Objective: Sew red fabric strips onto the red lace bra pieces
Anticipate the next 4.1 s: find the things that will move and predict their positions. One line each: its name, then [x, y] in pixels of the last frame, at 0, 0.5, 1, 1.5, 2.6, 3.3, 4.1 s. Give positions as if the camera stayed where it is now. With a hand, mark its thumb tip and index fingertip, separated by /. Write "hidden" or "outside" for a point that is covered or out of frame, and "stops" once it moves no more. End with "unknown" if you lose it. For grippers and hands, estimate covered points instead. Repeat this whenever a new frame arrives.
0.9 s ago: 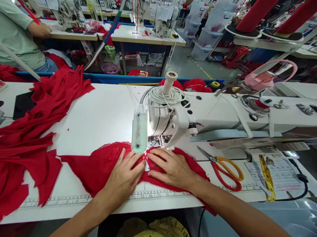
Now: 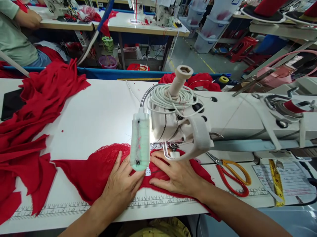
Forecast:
left hand: [140, 172]/[145, 168] [141, 174]/[146, 165] [138, 172]/[141, 156] [141, 173]/[142, 154] [140, 173]/[142, 153] [141, 175]/[142, 152] [143, 173]/[149, 164]
right hand: [150, 180]/[150, 158] [150, 182]/[149, 160] [153, 186]/[149, 162] [159, 186]/[151, 158] [161, 189]/[151, 157] [173, 159]/[172, 141] [157, 165]/[146, 162]

